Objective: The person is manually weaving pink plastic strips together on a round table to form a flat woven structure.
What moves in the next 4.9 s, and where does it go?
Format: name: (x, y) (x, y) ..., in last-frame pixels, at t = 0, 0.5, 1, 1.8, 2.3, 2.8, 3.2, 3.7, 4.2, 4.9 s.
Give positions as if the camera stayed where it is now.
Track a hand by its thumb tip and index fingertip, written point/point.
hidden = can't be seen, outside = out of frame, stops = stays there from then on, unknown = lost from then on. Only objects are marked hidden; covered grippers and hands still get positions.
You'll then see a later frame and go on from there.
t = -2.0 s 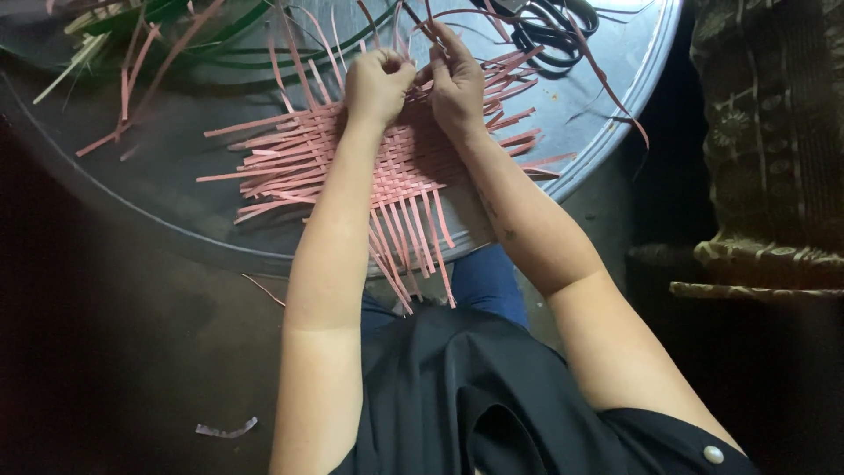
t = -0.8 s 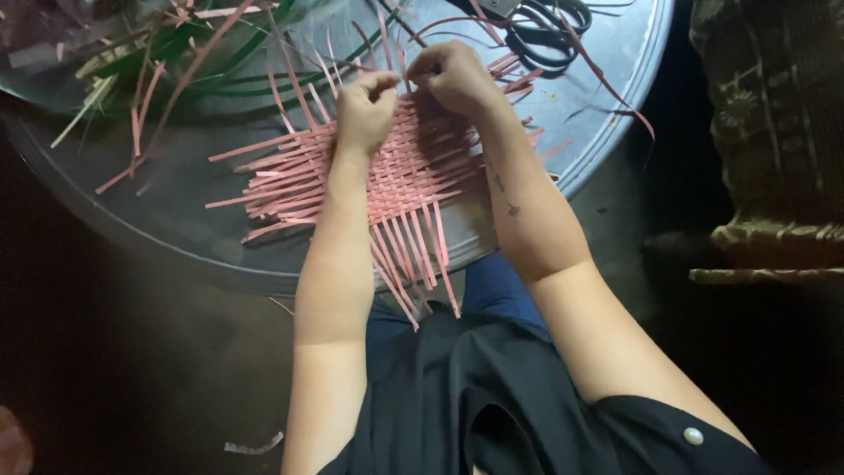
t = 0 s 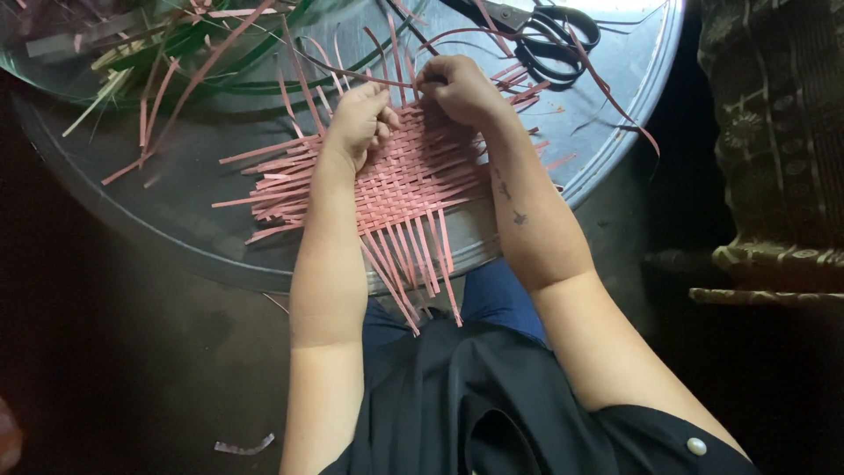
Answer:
pink woven mat: (393, 172) (393, 171) (393, 171) (392, 166) (391, 171) (390, 174) (388, 175) (382, 184) stops
single pink plastic strip: (396, 83) (397, 69) (395, 70) (397, 70) (397, 80) (391, 90) (387, 94) (380, 106) (379, 101) (363, 116)
left hand: (385, 91)/(397, 93) (395, 79)/(389, 102) (333, 69)/(391, 103) (379, 82)/(381, 84) (371, 86)/(383, 73) (346, 89)/(355, 93) (332, 80)/(337, 78) (343, 122)/(350, 130) (357, 122)/(350, 126) (353, 125)/(354, 123)
right hand: (424, 88)/(417, 90) (420, 75)/(418, 82) (421, 76)/(420, 83) (423, 75)/(420, 82) (426, 84)/(413, 87) (425, 90)/(410, 93) (427, 92)/(409, 95) (421, 98)/(411, 105) (394, 80)/(391, 63) (362, 99)/(362, 102)

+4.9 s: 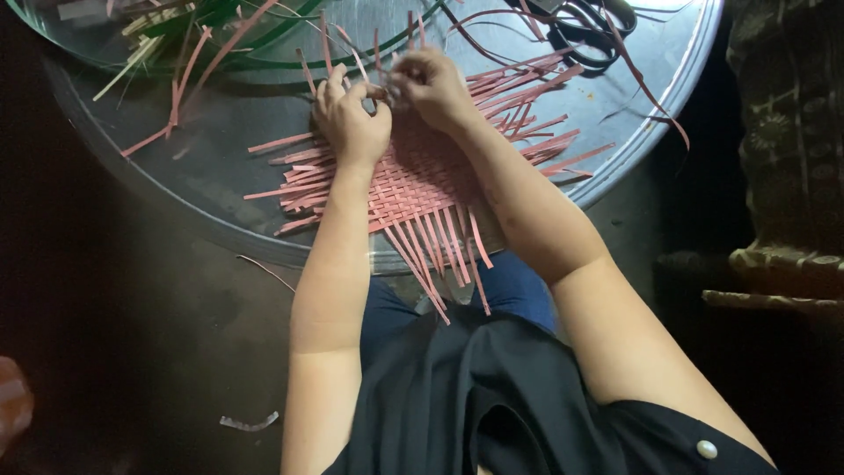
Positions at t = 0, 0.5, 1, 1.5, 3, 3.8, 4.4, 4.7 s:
single pink plastic strip: (392, 95) (395, 99) (396, 99) (398, 100) (375, 104) (368, 100) stops
left hand: (380, 104)/(381, 102) (383, 110)/(385, 108) (386, 112)/(385, 115) (384, 110)/(384, 115) (350, 93)/(340, 99) (340, 101)/(344, 105) (360, 103)/(360, 105) (365, 101)/(360, 115)
right hand: (392, 77)/(392, 80) (399, 58)/(403, 66) (406, 45)/(409, 59) (403, 52)/(406, 65) (393, 96)/(386, 89) (380, 104)/(376, 103) (378, 101)/(377, 105) (373, 96)/(378, 105)

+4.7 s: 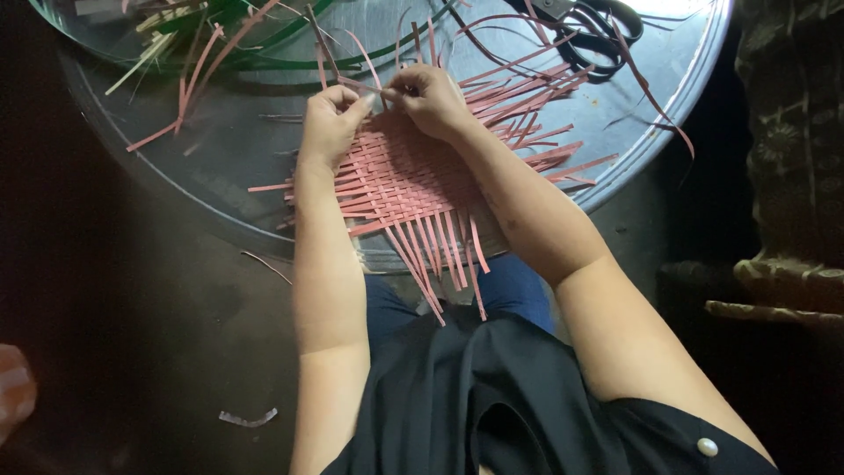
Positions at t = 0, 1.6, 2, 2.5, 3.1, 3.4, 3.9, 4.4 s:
single pink plastic strip: (376, 91) (378, 101) (377, 102) (377, 101) (376, 103) (376, 105) (369, 111) (367, 111)
right hand: (383, 93)/(387, 102) (392, 102)/(380, 95) (387, 102)/(381, 96) (394, 106)/(385, 96) (387, 105)/(382, 98) stops

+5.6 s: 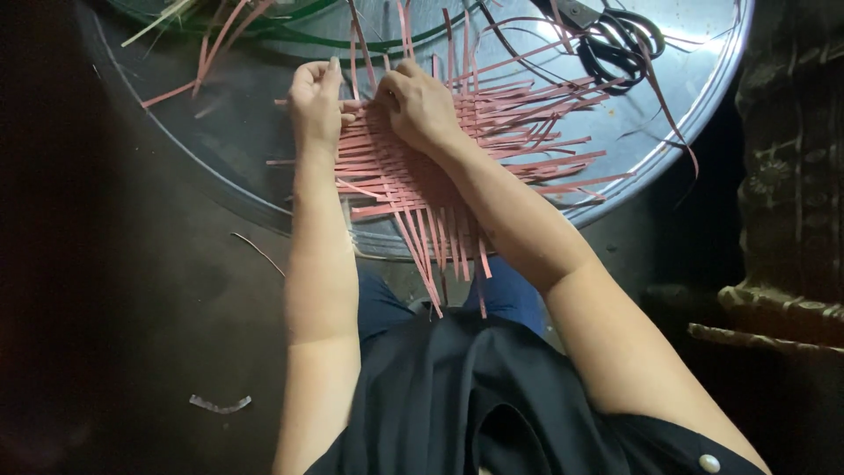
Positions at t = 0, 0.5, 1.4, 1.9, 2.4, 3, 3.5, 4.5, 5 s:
single pink plastic strip: (368, 103) (366, 100) (362, 97) (364, 92) (362, 90) (350, 99) (371, 100) (412, 96) (414, 92)
left hand: (334, 63)/(339, 71) (337, 59)/(350, 61) (353, 79)/(355, 90) (329, 81)/(349, 89) (336, 85)/(336, 96) (274, 90)/(275, 103) (357, 107)/(355, 86) (421, 118)/(392, 75) (419, 118)/(392, 79)
right hand: (383, 93)/(383, 96) (378, 99)/(366, 90) (380, 92)/(377, 96) (380, 87)/(378, 95) (367, 97)/(375, 81) (362, 96)/(381, 93) (372, 95)/(383, 91) (418, 93)/(424, 63) (421, 88)/(437, 81)

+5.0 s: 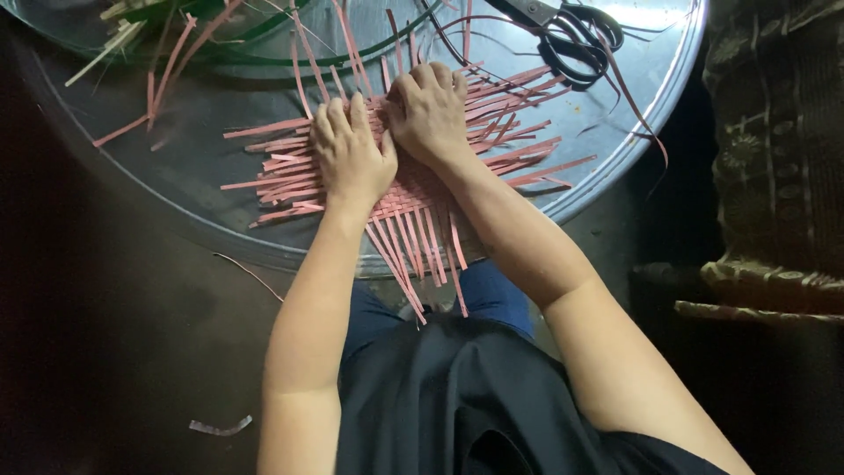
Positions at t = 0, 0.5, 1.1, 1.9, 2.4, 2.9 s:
right hand: (385, 102)/(400, 94) (397, 100)/(402, 97) (373, 106)/(370, 97) (392, 108)/(385, 95) stops

